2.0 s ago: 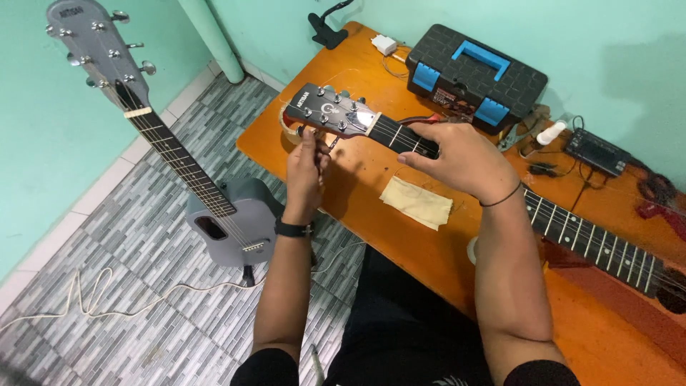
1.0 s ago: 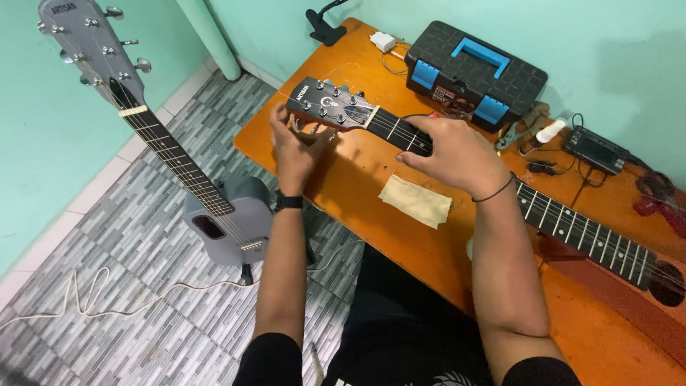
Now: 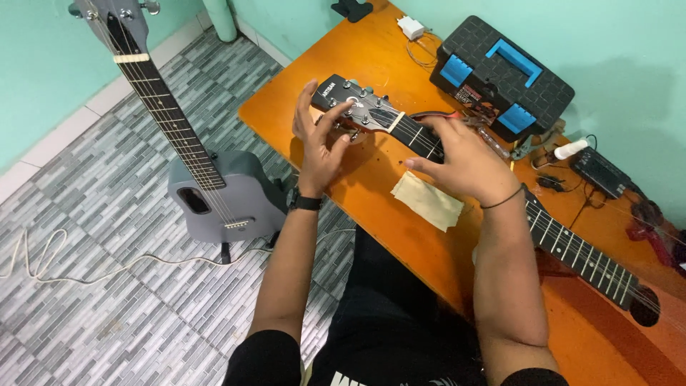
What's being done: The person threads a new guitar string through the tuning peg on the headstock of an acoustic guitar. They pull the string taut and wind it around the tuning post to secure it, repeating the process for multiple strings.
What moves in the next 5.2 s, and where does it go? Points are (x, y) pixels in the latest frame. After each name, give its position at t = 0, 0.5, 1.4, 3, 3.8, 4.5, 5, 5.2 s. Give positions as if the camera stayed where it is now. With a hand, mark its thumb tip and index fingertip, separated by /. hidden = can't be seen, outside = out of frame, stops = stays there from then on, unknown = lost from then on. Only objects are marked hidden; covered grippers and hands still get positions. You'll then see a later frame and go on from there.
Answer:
orange-brown acoustic guitar: (532, 217) (504, 202) (498, 200) (517, 210) (530, 214) (508, 204) (509, 199) (506, 198)
left hand: (348, 133)/(353, 106) (352, 117)/(352, 112) (341, 117)/(340, 119) (342, 112)/(336, 108) (334, 105)/(335, 97) (326, 104)/(327, 105) stops
right hand: (410, 158)/(421, 122) (368, 119)/(368, 117) (359, 112)/(366, 107) (395, 78)/(396, 91) unknown

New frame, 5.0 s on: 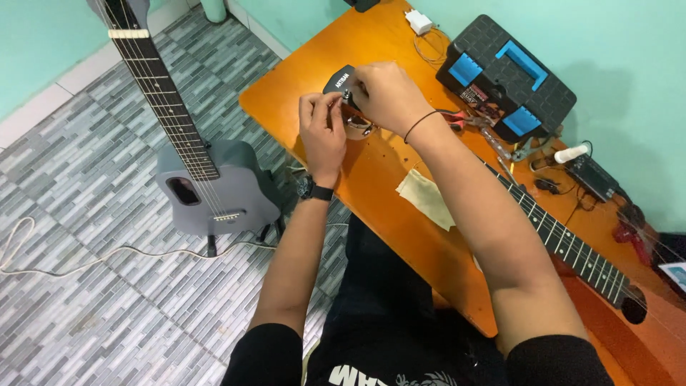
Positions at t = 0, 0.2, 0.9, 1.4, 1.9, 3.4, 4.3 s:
orange-brown acoustic guitar: (519, 202) (515, 200) (511, 203) (534, 215) (525, 211) (490, 186) (490, 183)
thin metal guitar string: hidden hidden hidden hidden hidden (396, 94) (392, 76)
left hand: (337, 102)/(340, 96) (340, 99)/(342, 93) (344, 99)/(343, 93) (347, 100)/(347, 96) (333, 94)/(333, 90) (345, 59)/(363, 63) (335, 61)/(341, 59)
right hand: (361, 86)/(357, 92) (366, 76)/(364, 80) (453, 36)/(449, 32) outside (538, 179)/(535, 173) (379, 74)/(366, 74) (359, 52)/(372, 77)

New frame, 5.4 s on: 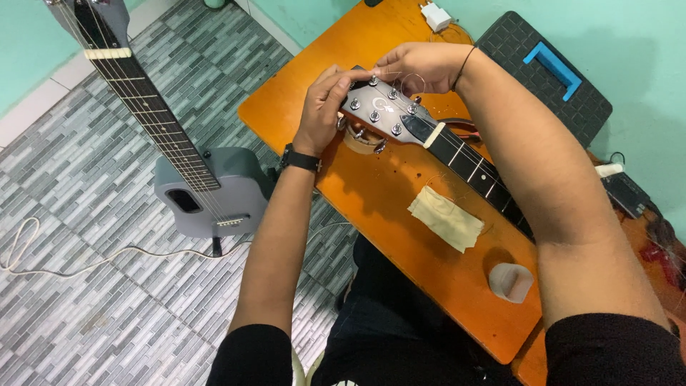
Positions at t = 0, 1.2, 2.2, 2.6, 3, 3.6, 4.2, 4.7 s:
orange-brown acoustic guitar: (512, 210) (516, 214) (523, 219) stops
thin metal guitar string: (407, 76) (396, 81) (401, 65) (394, 79) (398, 84) (393, 74) (385, 59) (378, 51)
right hand: (372, 75)/(374, 85) (370, 73)/(384, 88) (382, 79)/(376, 77) (377, 75)/(386, 81) (375, 75)/(384, 89) (378, 73)/(390, 76) (376, 74)/(373, 73) (374, 72)/(379, 81)

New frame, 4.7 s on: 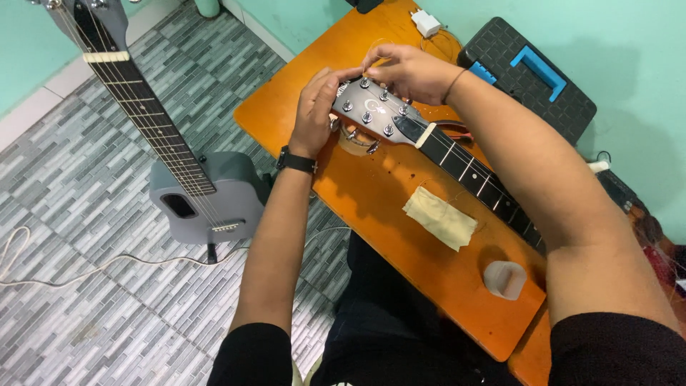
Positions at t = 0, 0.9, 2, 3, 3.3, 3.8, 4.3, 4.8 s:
thin metal guitar string: (371, 54) (361, 59) (349, 54) (346, 49) (348, 44) (343, 44) (339, 45) (335, 46)
left hand: (334, 79)/(361, 75) (336, 80)/(362, 75) (332, 78)/(358, 67) (332, 76)/(355, 59) (333, 78)/(355, 61) (331, 76)/(353, 60) (333, 77)/(355, 62) (333, 76)/(355, 65)
right hand: (367, 75)/(372, 84) (363, 74)/(381, 87) (368, 74)/(363, 75) (372, 77)/(363, 72) (360, 71)/(384, 81) (361, 69)/(383, 81) (365, 70)/(383, 83) (366, 75)/(381, 78)

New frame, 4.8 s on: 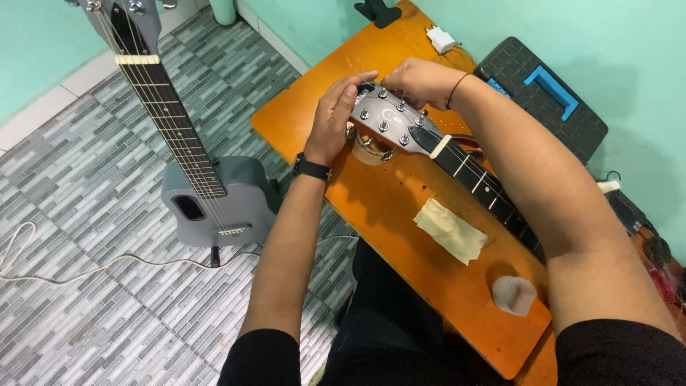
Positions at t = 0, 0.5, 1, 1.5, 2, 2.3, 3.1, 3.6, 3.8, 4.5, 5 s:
right hand: (384, 86)/(399, 90) (381, 83)/(391, 88) (388, 89)/(388, 92) (388, 91)/(384, 92) (386, 88)/(387, 96) (385, 85)/(380, 87) (378, 83)/(405, 95) (383, 86)/(399, 99) (392, 89)/(388, 92) stops

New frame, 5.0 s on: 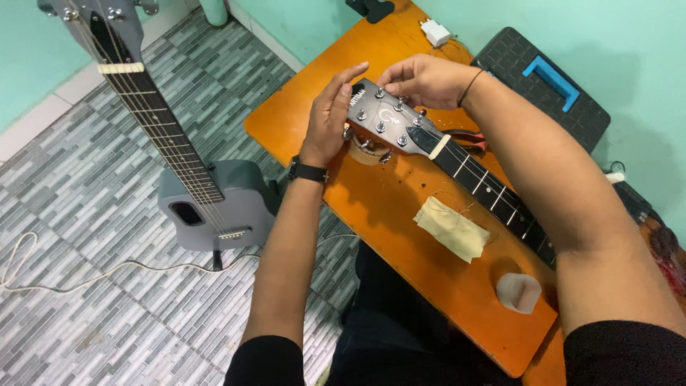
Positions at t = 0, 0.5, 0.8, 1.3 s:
right hand: (384, 89)/(381, 94) (388, 92)/(379, 93) (380, 97)/(391, 106) (378, 88)/(382, 100)

